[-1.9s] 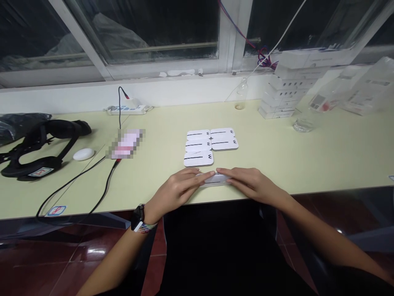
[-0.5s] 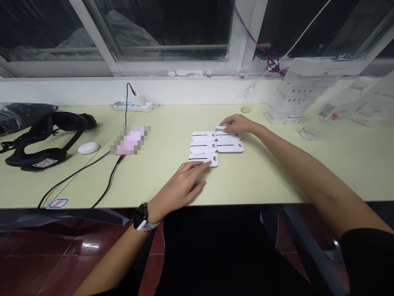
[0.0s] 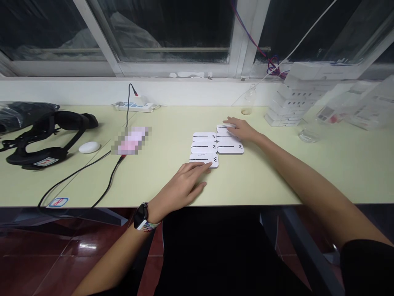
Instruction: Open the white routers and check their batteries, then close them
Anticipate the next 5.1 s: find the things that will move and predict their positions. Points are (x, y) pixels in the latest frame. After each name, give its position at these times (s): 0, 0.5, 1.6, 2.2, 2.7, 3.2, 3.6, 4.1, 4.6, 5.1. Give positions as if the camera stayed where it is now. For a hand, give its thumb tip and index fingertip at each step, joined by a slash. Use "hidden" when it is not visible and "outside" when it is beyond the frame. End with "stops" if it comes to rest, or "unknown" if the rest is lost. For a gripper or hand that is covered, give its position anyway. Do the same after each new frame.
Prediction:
white router with black stripe: (230, 148) (229, 149) (232, 160) (231, 161) (237, 178) (216, 189) (215, 186) stops
white router with black stripe: (228, 138) (225, 139) (228, 148) stops
left hand: (204, 182)/(214, 163) (203, 182)/(214, 165) (204, 182)/(214, 165) (204, 182)/(215, 167) (207, 185)/(219, 166) (211, 194)/(220, 172) (209, 196)/(216, 162) (210, 196)/(212, 156) (211, 194)/(214, 157) (208, 195)/(215, 160)
right hand: (227, 129)/(223, 122) (221, 133)/(221, 126) (222, 143)/(221, 134) (239, 166)/(230, 163) (245, 182)/(237, 178) (229, 186)/(219, 182) (235, 195)/(225, 190) (232, 189)/(222, 192) (229, 188)/(222, 191) (227, 195)/(218, 177)

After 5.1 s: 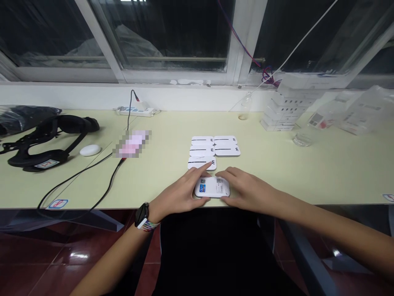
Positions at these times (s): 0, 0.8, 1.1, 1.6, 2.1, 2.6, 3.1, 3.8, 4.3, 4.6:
white router with black stripe: (212, 187) (211, 191) (213, 186) (213, 185) (208, 190) (203, 191) (207, 190) (212, 187) stops
white router back cover: (212, 187) (212, 181) (251, 166) (262, 159) stops
black router battery: hidden (213, 186) (213, 186) (213, 186) (207, 187) (202, 189) (205, 186) (220, 179) (239, 183) (239, 182)
left hand: (206, 197)/(213, 162) (207, 197)/(212, 163) (209, 196)/(213, 163) (205, 196)/(208, 163) (203, 197)/(204, 160) stops
right hand: (225, 196)/(216, 179) (225, 186)/(226, 186) (260, 165)/(265, 173) (257, 167)/(269, 174) (212, 189)/(207, 192) (207, 188)/(205, 191) (202, 190)/(205, 189) (217, 185)/(216, 178) (249, 188)/(245, 177) (249, 188)/(246, 175)

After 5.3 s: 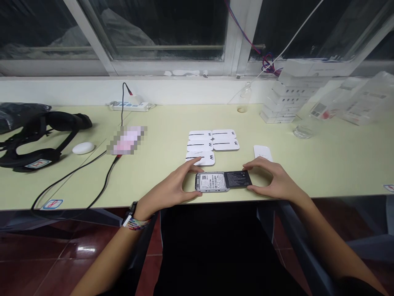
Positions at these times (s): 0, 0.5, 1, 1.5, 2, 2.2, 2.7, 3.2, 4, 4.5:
black router battery: (238, 179) (238, 179) (237, 178) (238, 179) (238, 179) (238, 178) (238, 179) (237, 176) (214, 170) (212, 179)
right hand: (247, 184)/(244, 169) (247, 184)/(244, 169) (247, 184)/(244, 169) (247, 185)/(244, 169) (247, 185)/(244, 169) (248, 185)/(244, 169) (247, 184)/(244, 168) (245, 181)/(242, 162) (213, 182)/(206, 156) (207, 187)/(202, 175)

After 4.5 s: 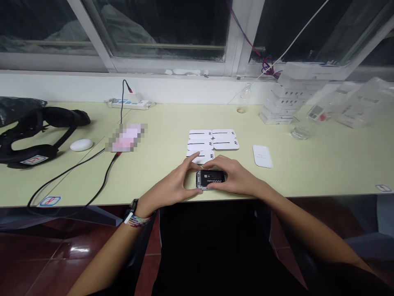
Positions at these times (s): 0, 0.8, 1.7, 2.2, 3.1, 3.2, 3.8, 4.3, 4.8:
white router with black stripe: (211, 180) (212, 179) (210, 182) (213, 180) (213, 180) (213, 179) (213, 180) (239, 167) (232, 148)
white router back cover: (263, 156) (262, 154) (210, 179) (214, 178) (215, 176) (215, 176) hidden hidden hidden
left hand: (201, 190)/(200, 152) (200, 188)/(202, 156) (202, 188)/(206, 158) (201, 188)/(207, 172) (197, 181)/(211, 171) (196, 180)/(210, 171) (197, 182)/(215, 174) (200, 178)/(208, 166) (199, 178)/(207, 170)
right hand: (208, 186)/(203, 173) (252, 153)/(265, 143) (212, 190)/(202, 177) (217, 191)/(209, 175) (228, 181)/(213, 175) (228, 181)/(214, 175) (228, 184)/(213, 176) (247, 168)/(241, 160) (231, 155)/(224, 144)

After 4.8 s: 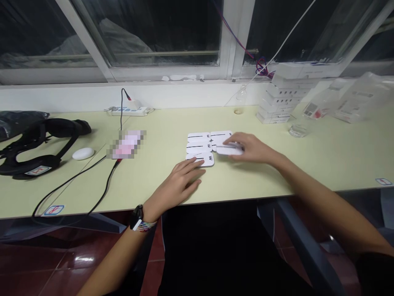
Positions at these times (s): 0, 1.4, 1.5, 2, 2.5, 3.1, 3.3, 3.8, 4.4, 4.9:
white router with black stripe: (221, 136) (220, 140) (220, 141) (222, 147) stops
white router with black stripe: (230, 149) (218, 130) (219, 131) (219, 136) stops
white router with black stripe: (219, 144) (224, 150) (224, 151) (226, 157) (227, 159) (227, 158) (227, 158) (230, 170) (215, 182) (214, 182)
left hand: (199, 181)/(207, 172) (199, 180)/(207, 173) (199, 181)/(208, 172) (199, 180)/(207, 173) (199, 180)/(207, 172) (199, 180)/(207, 172) (199, 180)/(207, 172) (199, 180)/(208, 172) (205, 192)/(212, 170) (202, 190)/(209, 163)
right hand: (229, 156)/(222, 146) (216, 134)/(213, 130) (216, 135)/(213, 131) (217, 140)/(214, 135) (217, 141)/(214, 136) (226, 145)/(220, 142) (231, 162)/(226, 161) (237, 174)/(231, 170) (223, 175)/(220, 175) (232, 187)/(226, 185)

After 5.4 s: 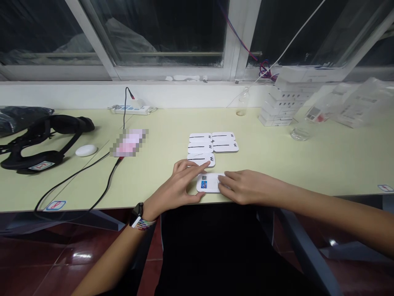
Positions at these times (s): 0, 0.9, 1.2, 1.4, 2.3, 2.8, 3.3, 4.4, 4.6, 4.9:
white router back cover: (212, 183) (213, 181) (213, 181) (213, 180) (225, 167) (266, 158) stops
black router battery: hidden hidden hidden hidden (213, 180) (213, 180) (208, 180) (205, 181) (205, 180) (205, 178)
left hand: (202, 191)/(212, 163) (202, 191)/(208, 159) (201, 191)/(208, 160) (202, 191)/(209, 161) (202, 192)/(207, 156) (204, 189)/(206, 157) (203, 189)/(205, 156) (201, 187)/(200, 155) stops
right hand: (230, 184)/(227, 189) (228, 190)/(218, 177) (226, 188)/(216, 175) (227, 188)/(217, 175) (235, 168)/(236, 174) (268, 161)/(273, 146) (218, 179)/(213, 183) (202, 184)/(205, 185) stops

